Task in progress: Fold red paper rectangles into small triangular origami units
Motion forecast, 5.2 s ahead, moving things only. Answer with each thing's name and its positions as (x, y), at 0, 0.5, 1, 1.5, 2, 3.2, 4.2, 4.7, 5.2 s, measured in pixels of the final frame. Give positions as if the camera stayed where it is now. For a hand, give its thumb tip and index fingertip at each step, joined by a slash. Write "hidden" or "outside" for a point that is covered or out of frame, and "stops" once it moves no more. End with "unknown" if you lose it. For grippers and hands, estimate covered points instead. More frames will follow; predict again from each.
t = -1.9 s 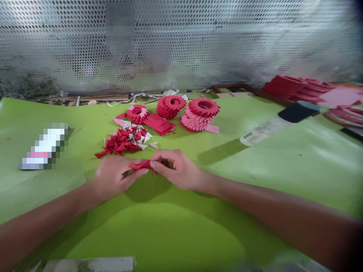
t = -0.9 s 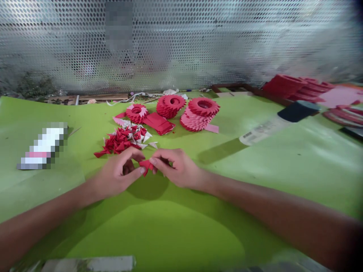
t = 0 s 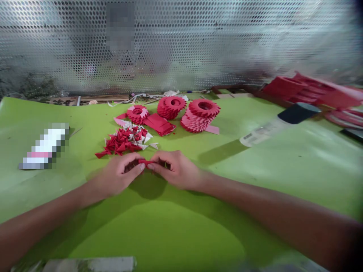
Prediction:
small folded red paper piece: (145, 162) (144, 164) (145, 157) (147, 162) (149, 166) (151, 170) (149, 165) (146, 166) (146, 166)
left hand: (146, 165)/(145, 168) (147, 164)/(144, 169) (144, 163)/(144, 161) (146, 170)/(142, 178) (147, 175)/(140, 184) (148, 174)/(145, 173) (148, 170)/(142, 184) (145, 165)/(138, 179) (145, 163)/(140, 174)
right hand: (147, 166)/(151, 170) (145, 168)/(150, 173) (148, 159)/(151, 166) (147, 163)/(154, 173) (149, 168)/(154, 176) (148, 166)/(153, 175) (146, 170)/(151, 177) (145, 171)/(151, 177) (150, 172)/(146, 165)

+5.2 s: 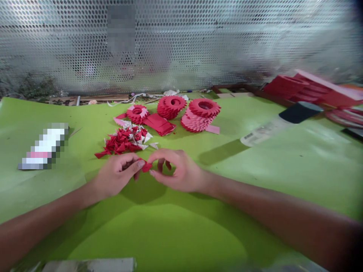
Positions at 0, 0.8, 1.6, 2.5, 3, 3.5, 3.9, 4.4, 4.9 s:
small folded red paper piece: (146, 166) (145, 162) (143, 162) (147, 168) (146, 174) (148, 171) (151, 172) (147, 174) (147, 167)
left hand: (145, 163)/(139, 174) (144, 162)/(140, 173) (146, 166)/(141, 176) (144, 170)/(140, 183) (146, 174)/(136, 189) (147, 170)/(141, 182) (149, 176)/(141, 186) (144, 175)/(138, 185) (144, 171)/(135, 183)
right hand: (150, 172)/(146, 165) (147, 168)/(149, 168) (146, 164)/(149, 163) (148, 175)/(155, 179) (145, 175)/(152, 181) (147, 164)/(156, 176) (150, 166)/(156, 173) (150, 170)/(152, 177) (149, 167)/(151, 174)

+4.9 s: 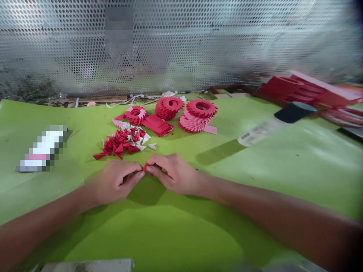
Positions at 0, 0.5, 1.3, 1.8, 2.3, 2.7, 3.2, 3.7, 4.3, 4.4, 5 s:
small folded red paper piece: (145, 168) (146, 171) (146, 172) (146, 174) (116, 139) hidden hidden hidden hidden hidden hidden
red paper rectangle: (157, 124) (157, 124) (157, 124) (157, 124) (157, 124) (157, 124) (157, 124) (157, 124) (149, 121) stops
left hand: (142, 172)/(133, 184) (142, 174)/(133, 184) (141, 176)/(138, 184) (139, 175)/(137, 186) (122, 142)/(114, 157) (126, 163)/(115, 177) (135, 176)/(123, 182) stops
right hand: (147, 168)/(149, 174) (146, 173)/(154, 179) (145, 176)/(149, 181) (146, 177)/(149, 182) (153, 158)/(152, 161) (161, 142)/(160, 140) (151, 126)/(158, 124) (155, 120)/(159, 125) (152, 121)/(155, 125) stops

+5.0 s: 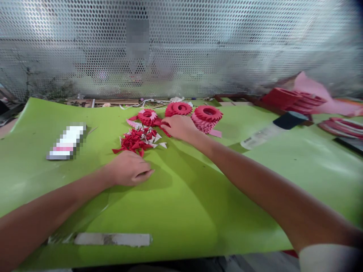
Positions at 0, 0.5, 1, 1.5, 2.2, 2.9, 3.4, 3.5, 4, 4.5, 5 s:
red paper rectangle: (161, 124) (161, 123) (168, 117) (164, 172) (165, 171) (160, 163) (158, 160) stops
left hand: (152, 170)/(140, 175) (152, 170)/(139, 175) (154, 172)/(141, 176) (159, 180)/(158, 173) (160, 165)/(157, 166) (160, 162)/(159, 155) (158, 158)/(158, 158) (158, 158)/(157, 157) (155, 157)/(154, 156) stops
right hand: (162, 124)/(165, 126) (165, 123)/(165, 125) (171, 116)/(171, 121) (159, 164)/(161, 169) (162, 166)/(159, 170) (161, 162)/(160, 166) (161, 161)/(160, 165) (160, 160)/(161, 166) (161, 158)/(161, 165) stops

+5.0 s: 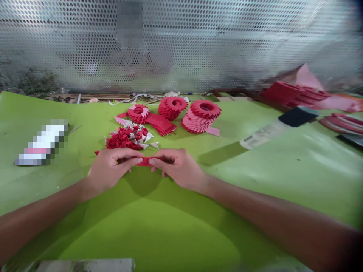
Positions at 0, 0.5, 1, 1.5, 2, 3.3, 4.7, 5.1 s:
red paper rectangle: (146, 162) (146, 161) (149, 163) (150, 162) (152, 158) (149, 160) (149, 169) (150, 181)
left hand: (139, 159)/(142, 157) (139, 158)/(142, 157) (141, 160)/(145, 160) (147, 167)/(145, 149) (142, 160)/(142, 146) (144, 161)/(141, 170) (142, 160)/(139, 169) (146, 167)/(142, 173)
right hand: (148, 160)/(148, 166) (148, 160)/(148, 166) (144, 168)/(149, 173) (146, 168)/(151, 174) (148, 162)/(152, 169) (142, 165)/(149, 174) (155, 169)/(148, 169) (153, 176)/(143, 177)

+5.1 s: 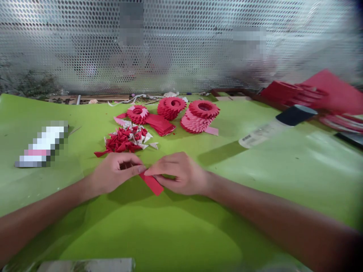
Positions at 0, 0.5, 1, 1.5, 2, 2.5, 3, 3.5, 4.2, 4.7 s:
red paper rectangle: (150, 181) (146, 187) (150, 182) (143, 183) (144, 180) (145, 175) (147, 173) (146, 172) (146, 170) (148, 166)
right hand: (153, 176)/(143, 177) (151, 184)/(145, 186) (147, 179)/(148, 185) (149, 183)/(144, 182) (147, 181)/(149, 183) (150, 174)/(151, 178) (149, 173)/(152, 177) (149, 173)/(150, 176) (150, 171)/(149, 173) (148, 170)/(148, 167)

